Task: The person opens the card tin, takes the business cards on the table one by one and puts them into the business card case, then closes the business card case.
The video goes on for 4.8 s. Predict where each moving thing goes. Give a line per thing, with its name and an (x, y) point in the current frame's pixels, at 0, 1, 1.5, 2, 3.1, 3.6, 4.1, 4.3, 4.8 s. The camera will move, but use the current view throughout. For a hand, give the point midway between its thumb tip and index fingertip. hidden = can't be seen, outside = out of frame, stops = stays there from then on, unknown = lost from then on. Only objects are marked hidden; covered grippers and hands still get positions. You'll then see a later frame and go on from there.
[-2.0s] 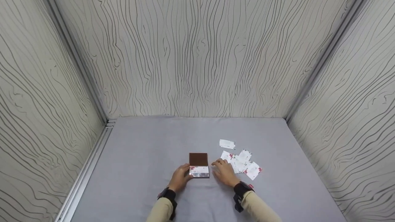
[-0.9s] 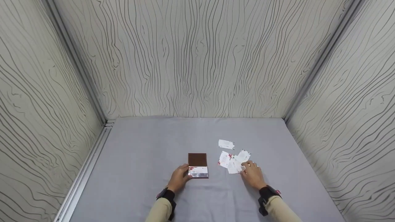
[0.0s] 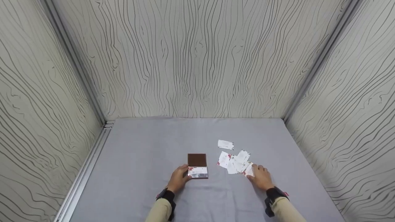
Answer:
white business card with red flowers: (250, 170) (250, 171) (249, 171) (246, 170) (238, 164) (228, 161) (216, 163) (210, 163) (201, 164)
right hand: (256, 176) (256, 177) (256, 174) (254, 170) (245, 171) (237, 167) (225, 167) (220, 167) (212, 168)

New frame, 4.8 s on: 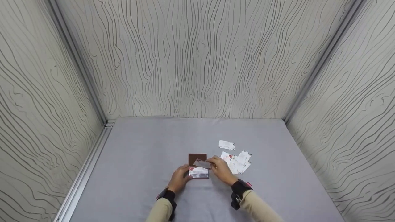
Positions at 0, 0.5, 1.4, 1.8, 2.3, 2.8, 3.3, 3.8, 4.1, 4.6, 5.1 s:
white business card with red flowers: (202, 164) (198, 167) (198, 169) stops
right hand: (213, 168) (208, 170) (206, 174) (207, 175) (207, 176) (207, 176) (207, 176) (207, 177) (207, 178) (214, 175) (223, 172)

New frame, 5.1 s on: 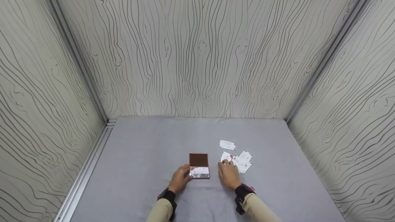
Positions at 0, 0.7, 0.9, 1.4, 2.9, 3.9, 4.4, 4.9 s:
white business card with red flowers: (226, 158) (228, 160) (229, 161) (229, 162) (227, 164) (222, 161) (210, 161) (202, 164)
right hand: (224, 172) (227, 175) (227, 173) (233, 170) (235, 173) (230, 165) (221, 166) (212, 168)

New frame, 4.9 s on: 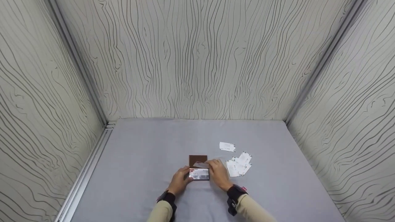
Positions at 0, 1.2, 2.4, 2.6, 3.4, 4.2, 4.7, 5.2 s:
white business card with red flowers: (202, 165) (197, 171) stops
right hand: (212, 169) (206, 172) (205, 176) stops

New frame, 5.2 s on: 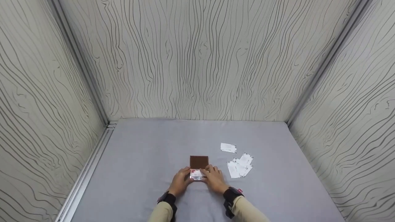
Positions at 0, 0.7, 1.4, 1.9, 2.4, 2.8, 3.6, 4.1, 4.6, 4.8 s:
white business card with dark corner marks: (233, 170) (233, 170) (233, 170) (232, 168) (233, 169) (232, 169) (231, 168) (228, 167) (223, 165) (220, 165)
right hand: (206, 179) (210, 179) (226, 177) (236, 177) (240, 178) (240, 179) (241, 173) (240, 172) (233, 170) (231, 169)

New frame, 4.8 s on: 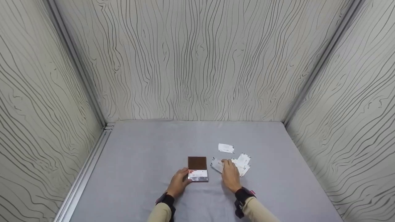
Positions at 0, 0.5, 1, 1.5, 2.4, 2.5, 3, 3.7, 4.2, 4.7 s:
white business card with dark corner marks: (218, 165) (211, 166) (205, 167) (201, 167) (198, 172) stops
right hand: (228, 169) (221, 169) (215, 170) (211, 171) (208, 174) (208, 174) (206, 176) stops

